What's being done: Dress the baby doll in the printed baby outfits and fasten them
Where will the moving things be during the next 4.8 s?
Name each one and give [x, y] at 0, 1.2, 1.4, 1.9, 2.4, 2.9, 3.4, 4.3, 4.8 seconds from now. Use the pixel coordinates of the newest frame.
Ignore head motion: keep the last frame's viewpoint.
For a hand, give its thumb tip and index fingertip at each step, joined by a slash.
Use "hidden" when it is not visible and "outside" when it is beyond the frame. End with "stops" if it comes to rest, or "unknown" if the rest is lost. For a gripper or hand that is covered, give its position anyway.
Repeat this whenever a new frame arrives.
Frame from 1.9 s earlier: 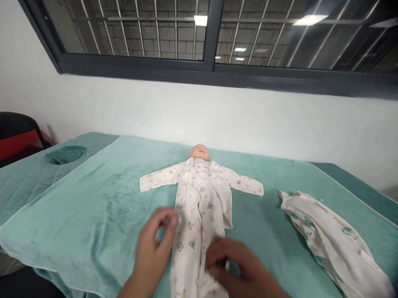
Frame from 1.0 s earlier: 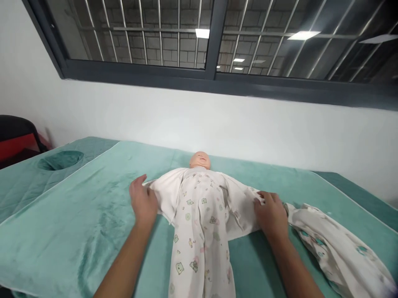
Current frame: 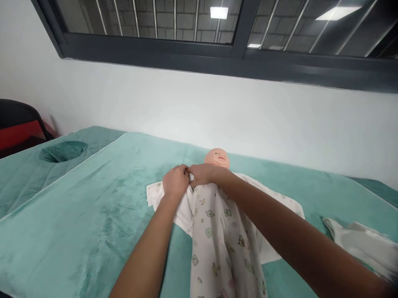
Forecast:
baby doll: [215, 195] [235, 202] [225, 196] [220, 192] [222, 201] [215, 198] [204, 190] [211, 191] [211, 191]
white printed baby top: [239, 199] [198, 208] [191, 203] [191, 203] [249, 213] [253, 213] [246, 210] [256, 215] [256, 215]
white printed baby pants: [223, 247] [223, 247] [223, 247] [223, 247] [223, 247] [223, 247] [223, 247] [226, 268] [227, 281]
left hand: [184, 172]/[188, 172] [177, 180]/[183, 165] [181, 182]/[184, 175] [171, 183]/[173, 171] [247, 188]/[244, 183] [246, 191]/[246, 185] [236, 173]/[239, 169] [201, 184]/[199, 181] [210, 194]/[202, 194]
right hand: [192, 187]/[191, 182] [206, 178]/[207, 171] [193, 182]/[196, 177] [245, 184]/[237, 173] [261, 197]/[252, 182] [268, 191]/[261, 183] [279, 193]/[274, 186] [239, 195]/[235, 188] [233, 194]/[239, 196]

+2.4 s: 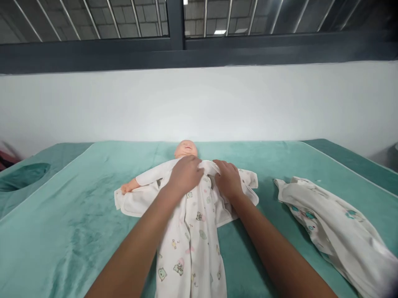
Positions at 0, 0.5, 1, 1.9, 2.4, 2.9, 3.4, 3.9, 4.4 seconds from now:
baby doll: [189, 186] [189, 186] [174, 181] [178, 191] stops
white printed baby pants: [192, 240] [192, 240] [192, 240] [184, 240] [185, 250] [185, 255] [187, 269] [187, 282] [188, 295]
left hand: [202, 169]/[202, 166] [209, 172]/[211, 168] [190, 158]/[195, 155] [161, 176]/[161, 173] [170, 182]/[163, 184] [167, 185]/[158, 198] [163, 217]/[159, 202] [155, 216]/[147, 226] [158, 265]/[152, 269]
right hand: [221, 174]/[213, 163] [226, 168]/[222, 163] [236, 167]/[233, 162] [196, 177]/[194, 172] [191, 177]/[197, 178] [197, 186]/[212, 193] [202, 216]/[211, 210] [208, 214]/[210, 215] [204, 264]/[219, 256]

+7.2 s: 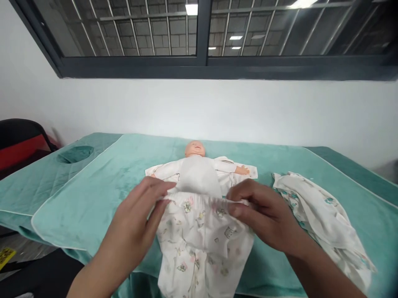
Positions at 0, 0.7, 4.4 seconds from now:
white printed baby pants: [202, 244] [228, 232] [152, 220]
left hand: [165, 199]/[176, 188] [243, 262]/[236, 235] unknown
right hand: [230, 208]/[234, 212] [229, 166]/[218, 175] unknown

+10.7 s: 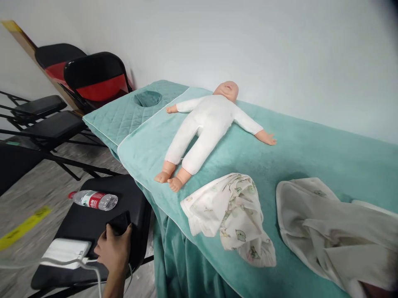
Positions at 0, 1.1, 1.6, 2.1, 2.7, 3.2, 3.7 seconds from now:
black smartphone: hidden [117, 235] [116, 245] [113, 271] [113, 271] hidden hidden

